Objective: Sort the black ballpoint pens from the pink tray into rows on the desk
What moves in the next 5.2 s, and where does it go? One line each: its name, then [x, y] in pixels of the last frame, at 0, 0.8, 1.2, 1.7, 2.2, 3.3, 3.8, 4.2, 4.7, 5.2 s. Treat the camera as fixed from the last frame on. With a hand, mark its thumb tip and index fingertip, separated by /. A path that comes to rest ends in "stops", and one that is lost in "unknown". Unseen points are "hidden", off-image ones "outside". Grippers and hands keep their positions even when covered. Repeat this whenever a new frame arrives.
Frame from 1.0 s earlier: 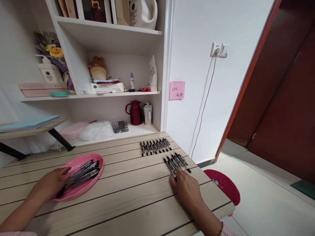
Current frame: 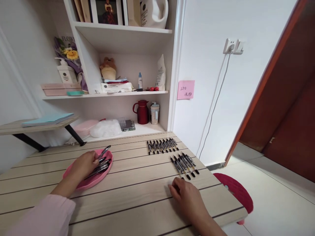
black ballpoint pen: [99, 157] [156, 174] [153, 184] [151, 186] [151, 186] [151, 186] [151, 189] stops
clear pen cap with black clip: [106, 149] [160, 165] [167, 158] [175, 159] [171, 164] stops
left hand: [99, 161]/[98, 162] [160, 175]/[160, 179] [157, 177]/[160, 176] [157, 177]/[159, 175] [156, 178]/[159, 176] [156, 177]/[160, 177] [159, 180]/[160, 181] [158, 178]/[161, 180] [159, 178]/[161, 181] [158, 178]/[160, 183]
right hand: [172, 185]/[175, 194] [158, 162]/[158, 170] [167, 157]/[163, 161] [180, 165]/[179, 164] [174, 170]/[175, 169] [175, 169]/[177, 172] [159, 167]/[163, 174] [160, 166]/[161, 174] [161, 165]/[160, 171] [160, 168]/[159, 170]

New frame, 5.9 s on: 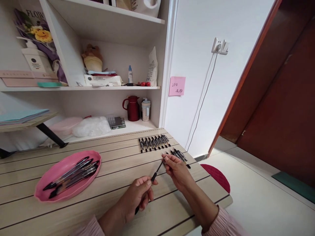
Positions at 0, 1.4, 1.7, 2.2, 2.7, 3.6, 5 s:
black ballpoint pen: [147, 190] [145, 193] [145, 193] [150, 189] [162, 171] [167, 169] [167, 168]
left hand: [153, 180]/[156, 184] [151, 182]/[153, 179] [151, 182]/[153, 180] [153, 178]/[153, 174] [162, 164]/[158, 158] [164, 160]/[161, 156] [163, 162]/[160, 154]
right hand: [165, 158]/[163, 157] [173, 169]/[173, 173] [171, 171]/[172, 173] [174, 179]/[175, 184] [177, 194]/[175, 200] [181, 184]/[182, 188] [177, 182]/[178, 185]

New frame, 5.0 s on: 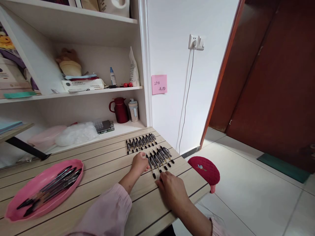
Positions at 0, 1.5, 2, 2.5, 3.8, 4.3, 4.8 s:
black ballpoint pen: hidden hidden hidden [59, 175] [121, 186] stops
clear pen cap with black clip: hidden hidden hidden [72, 165] [144, 148] [144, 158] [142, 165]
left hand: [148, 161]/[146, 154] [121, 163]/[123, 156] unknown
right hand: [159, 180]/[161, 183] [162, 189]/[165, 198] [160, 190]/[163, 199] [148, 185]/[153, 196] [143, 142]/[139, 146] [144, 162]/[146, 162] [143, 166]/[145, 165]

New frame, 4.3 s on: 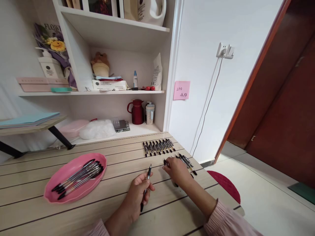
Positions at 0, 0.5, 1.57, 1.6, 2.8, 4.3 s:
clear pen cap with black clip: [166, 163] [163, 169] hidden hidden hidden hidden
left hand: [151, 180]/[153, 174] [152, 180]/[153, 174] [152, 181]/[153, 175] [152, 181]/[153, 175] [155, 180]/[155, 180] [153, 180]/[156, 181]
right hand: [166, 167]/[168, 167] [165, 171]/[166, 170] [169, 169]/[171, 171] [169, 169]/[171, 171] [154, 163]/[156, 171] [153, 165]/[154, 169]

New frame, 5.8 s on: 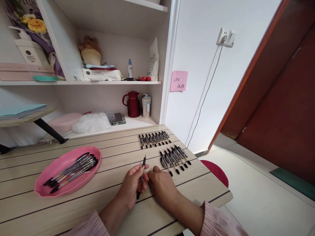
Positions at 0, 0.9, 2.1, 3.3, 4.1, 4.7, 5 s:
black ballpoint pen: [141, 178] [142, 178] [142, 179] [158, 164] [161, 165] stops
left hand: [146, 168]/[149, 166] [146, 169]/[149, 166] [145, 169]/[149, 167] [159, 159]/[158, 158] [160, 159]/[157, 154] stops
right hand: [151, 179]/[150, 181] [168, 182]/[167, 188] [169, 171]/[169, 174] [180, 186]/[179, 191] stops

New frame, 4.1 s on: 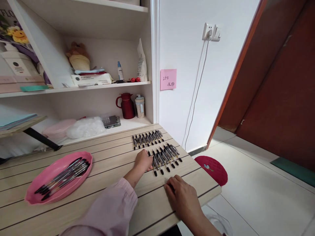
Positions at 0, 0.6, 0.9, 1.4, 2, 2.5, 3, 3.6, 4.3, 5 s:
black ballpoint pen: hidden hidden hidden hidden [66, 175] [76, 167] [118, 179] [141, 172] [142, 171] [134, 178]
clear pen cap with black clip: hidden hidden hidden hidden hidden [89, 154] [119, 161] [146, 158] [146, 158] [154, 147]
left hand: [152, 159]/[149, 154] [152, 160]/[149, 155] [151, 161]/[148, 155] [110, 156]/[111, 152] [63, 180]/[61, 183] [79, 173]/[74, 173] [122, 179]/[122, 176] [145, 170]/[144, 172] [147, 173]/[146, 176] [136, 169]/[140, 163]
right hand: [169, 185]/[168, 189] [169, 184]/[169, 189] [169, 185]/[169, 189] [175, 182]/[168, 179] [180, 176]/[176, 173] [182, 173]/[179, 171] [180, 175]/[176, 173] [142, 156]/[146, 163] [140, 161]/[143, 163] [151, 149]/[151, 143]

